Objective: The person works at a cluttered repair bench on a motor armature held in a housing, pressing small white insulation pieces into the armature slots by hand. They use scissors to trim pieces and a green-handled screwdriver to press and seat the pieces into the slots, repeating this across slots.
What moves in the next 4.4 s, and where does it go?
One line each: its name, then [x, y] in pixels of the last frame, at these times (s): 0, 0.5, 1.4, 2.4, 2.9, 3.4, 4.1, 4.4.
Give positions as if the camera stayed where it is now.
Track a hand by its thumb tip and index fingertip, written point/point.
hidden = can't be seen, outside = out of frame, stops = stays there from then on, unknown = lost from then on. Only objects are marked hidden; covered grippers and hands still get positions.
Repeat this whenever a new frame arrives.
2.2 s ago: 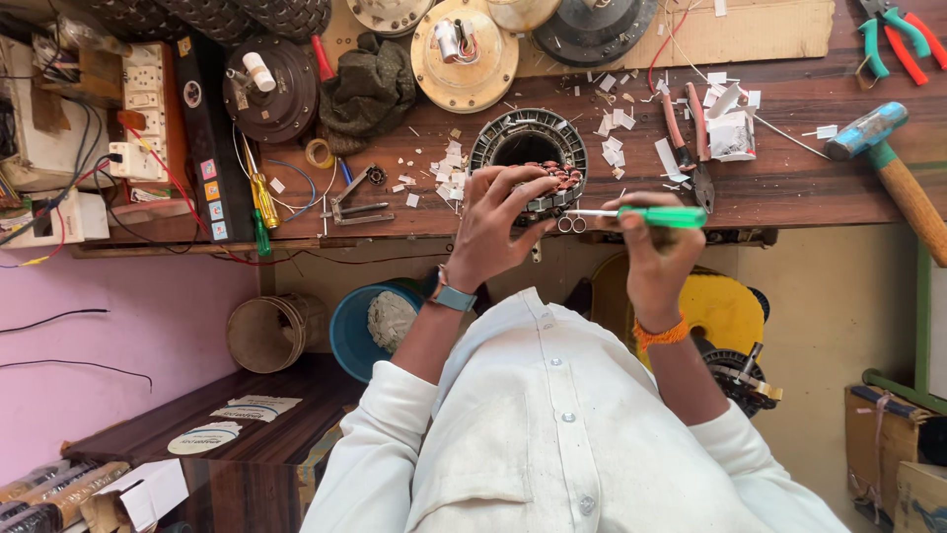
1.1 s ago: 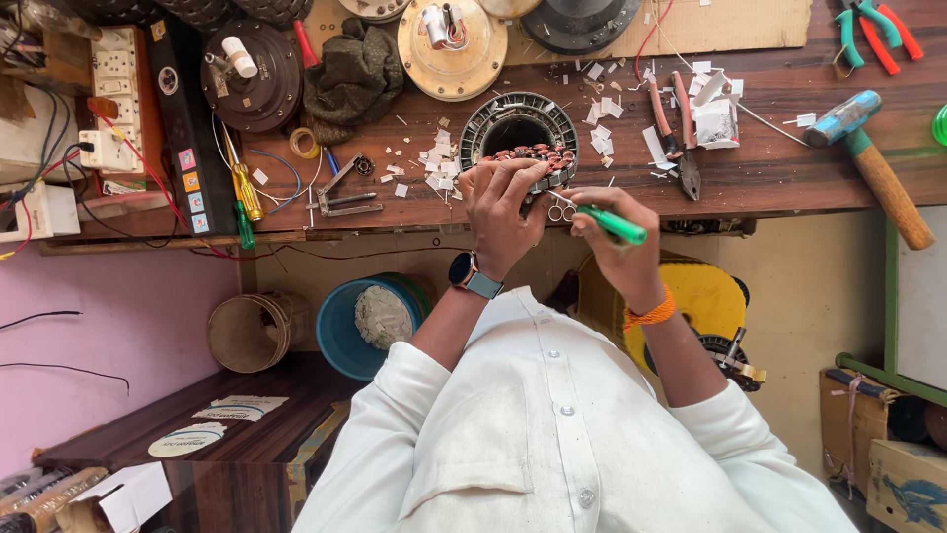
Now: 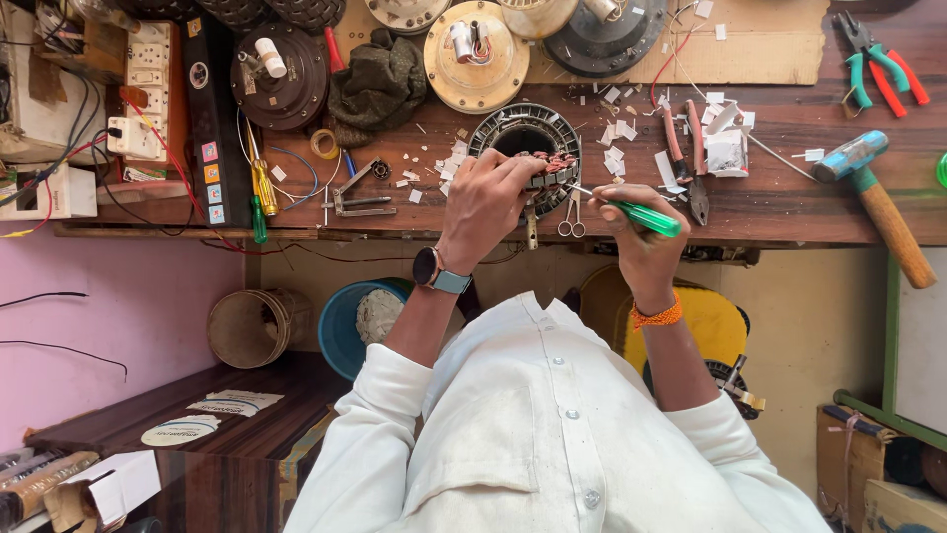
green-handled screwdriver: [626, 209] [606, 220] [622, 213] hidden hidden hidden hidden hidden
steel scissors: [574, 207] [574, 207] [574, 207] [574, 207] [574, 207] [578, 213] [642, 208] [629, 190]
small white insulation piece: hidden hidden hidden hidden hidden [403, 185] [534, 235] [533, 236]
left hand: [532, 191]/[545, 160] [538, 197]/[557, 160] [433, 180]/[419, 163] [479, 181]/[472, 166] [432, 186]/[431, 175] [417, 167]/[400, 148] [525, 233]/[523, 223] [528, 234]/[522, 227]
right hand: [602, 209]/[605, 192] [577, 217]/[581, 199] [602, 204]/[597, 209] [610, 221]/[601, 218] [565, 211]/[569, 204] [569, 217]/[584, 185] [572, 245]/[572, 218] [548, 240]/[550, 223]

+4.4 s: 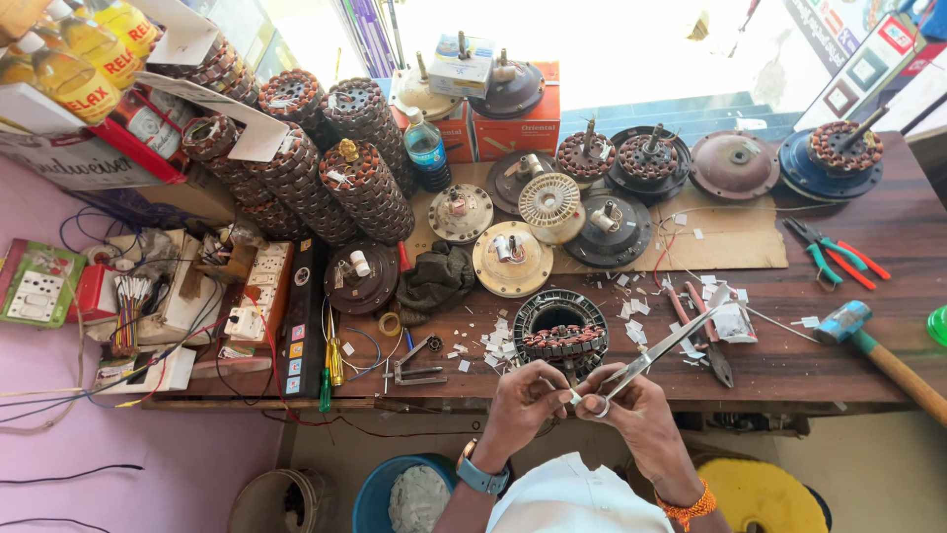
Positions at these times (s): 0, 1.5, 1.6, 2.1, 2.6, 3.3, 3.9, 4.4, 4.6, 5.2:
steel scissors: [653, 354] [579, 410] [576, 407] [582, 397] [581, 390] [660, 338] [621, 394] [628, 358] [646, 355] [609, 397]
small white insulation piece: [574, 397] [554, 360] [551, 362] [556, 362] [556, 355] [561, 377] [575, 419] [589, 392] [581, 387] [567, 372]
left hand: [569, 395]/[563, 389] [547, 351]/[550, 341] [544, 351]/[546, 344] [546, 351]/[550, 348] [547, 344]/[551, 341] [562, 378]/[547, 352] [571, 414]/[566, 410] [578, 406]/[584, 397] [579, 391]/[581, 376] [558, 366]/[562, 365]
right hand: [588, 400]/[588, 386] [590, 488]/[561, 448] [589, 487]/[562, 447] [600, 475]/[575, 445] [603, 471]/[580, 439] [607, 397]/[597, 363] [572, 424]/[577, 415] [577, 397]/[576, 377] [587, 394]/[587, 372] [604, 461]/[579, 430]

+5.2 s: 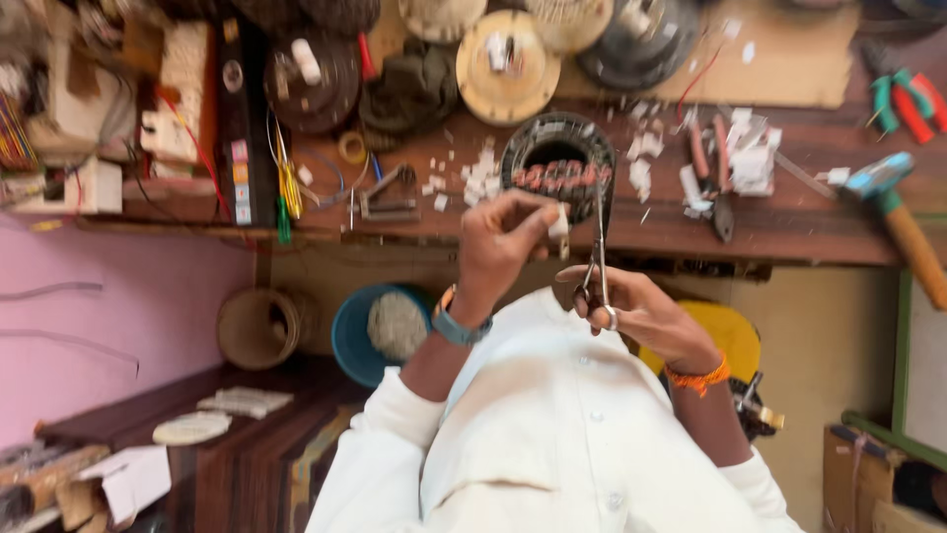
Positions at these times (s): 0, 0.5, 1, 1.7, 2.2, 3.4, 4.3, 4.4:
steel scissors: [601, 249] [568, 255] [564, 252] [562, 246] [549, 254] [570, 260] [625, 208] [625, 208]
small white insulation piece: [559, 221] [549, 211] [542, 206] [533, 188] [527, 196] [529, 194] [557, 254] [554, 249]
left hand: [550, 213]/[555, 212] [540, 202]/[543, 200] [535, 196]/[538, 195] [521, 188]/[527, 172] [514, 196]/[520, 192] [521, 182]/[526, 184] [546, 253]/[543, 253] [546, 248]/[543, 248]
right hand: [584, 314]/[562, 280] [575, 337]/[553, 308] [575, 331]/[570, 322] [567, 331]/[548, 296] [565, 336]/[554, 305] [573, 318]/[569, 311] [585, 268]/[579, 243] [561, 264]/[557, 240]

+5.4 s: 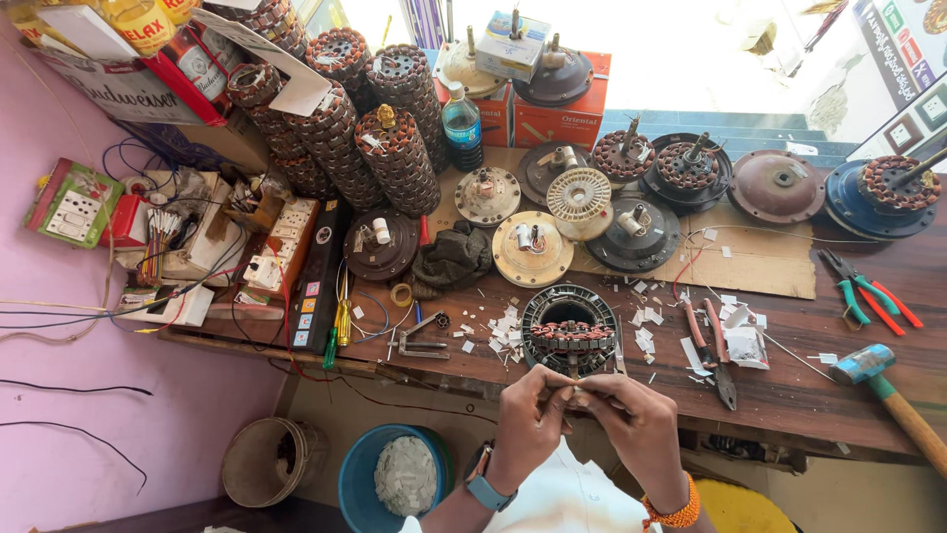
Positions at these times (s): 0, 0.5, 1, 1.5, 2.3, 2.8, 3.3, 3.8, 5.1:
small white insulation piece: [576, 389] [593, 377] [592, 384] [587, 402] [581, 399] [572, 420] [577, 429] [607, 347] [587, 336]
left hand: [571, 388]/[571, 386] [592, 381]/[592, 370] [585, 384]/[587, 375] [582, 398]/[582, 399] [584, 402]/[573, 401] [572, 435]/[568, 412] [571, 435]/[570, 420] [581, 348]/[590, 301] [582, 342]/[589, 322]
right hand: [587, 395]/[587, 379] [602, 379]/[600, 375] [600, 386]/[597, 373] [588, 410]/[592, 400] [588, 402]/[586, 393] [579, 419]/[580, 419] [584, 430]/[584, 434] [611, 344]/[614, 339] [597, 345]/[594, 339]

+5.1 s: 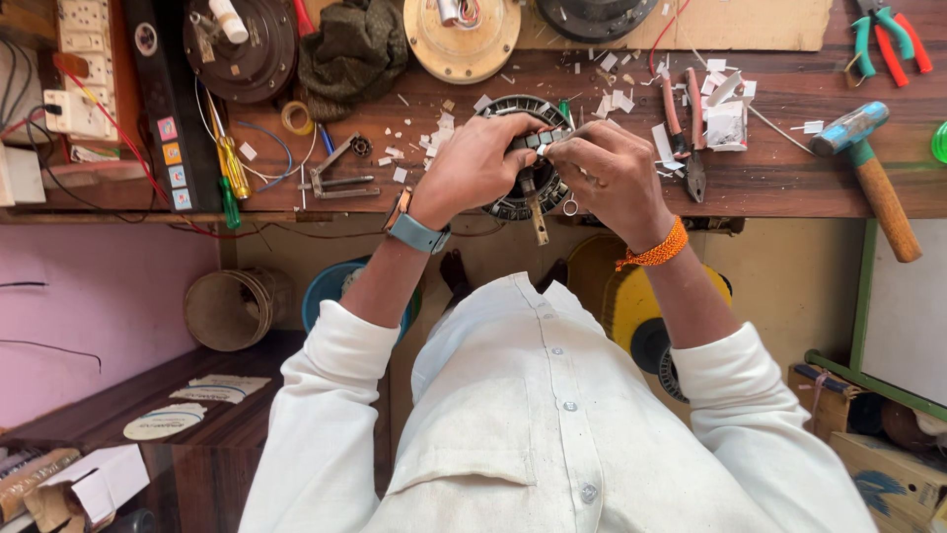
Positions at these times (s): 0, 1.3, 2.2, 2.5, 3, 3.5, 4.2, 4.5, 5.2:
green-handled screwdriver: [567, 114] [567, 114] [567, 114] [567, 114] [567, 114] [582, 107] [619, 183] [610, 182] [594, 188]
copper-wound motor armature: [528, 148] [529, 186] [531, 181] [531, 175] [533, 176] [532, 177] stops
small white insulation piece: [543, 150] [554, 199] hidden hidden hidden hidden hidden hidden hidden
left hand: [536, 157]/[544, 127] [549, 215]/[537, 174] [550, 193]/[531, 178] [549, 207]/[539, 172] [560, 189]/[542, 176] [551, 210]/[546, 159] [553, 203]/[552, 166] [557, 202]/[554, 163] [557, 201]/[561, 162]
right hand: [556, 159]/[552, 153] [552, 208]/[556, 165] [552, 189]/[556, 153] [614, 180]/[602, 175] [569, 111]/[574, 95] [576, 103]/[583, 69] [613, 191]/[629, 161] [601, 190]/[619, 162] [579, 189]/[586, 173]

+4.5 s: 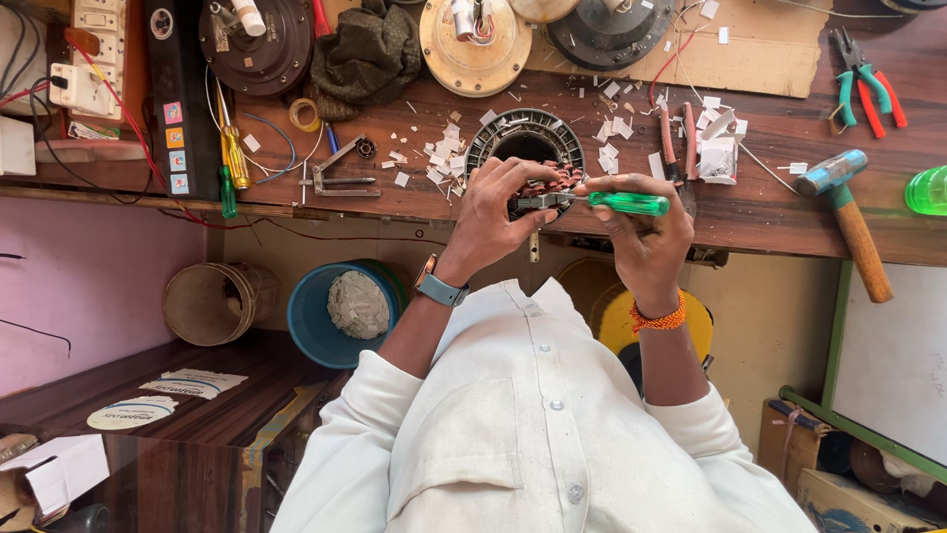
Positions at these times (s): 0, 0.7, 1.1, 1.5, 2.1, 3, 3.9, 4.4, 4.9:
green-handled screwdriver: [610, 200] [593, 205] [614, 180] [634, 184] [626, 195] [607, 203] [605, 200] [598, 188] [597, 152]
left hand: [556, 216]/[556, 178] [556, 216]/[562, 178] [555, 215]/[565, 179] [535, 217]/[541, 175] [539, 199]/[552, 157] [540, 195]/[560, 164] [535, 205]/[540, 164] [544, 208]/[542, 162] [548, 205]/[548, 170]
right hand: [599, 207]/[618, 182] [578, 205]/[587, 190] [606, 177]/[599, 169] [624, 177]/[618, 170] [613, 188]/[610, 181] [591, 201]/[593, 193] [597, 203]/[600, 189] [571, 191]/[575, 178] [562, 167]/[574, 145]

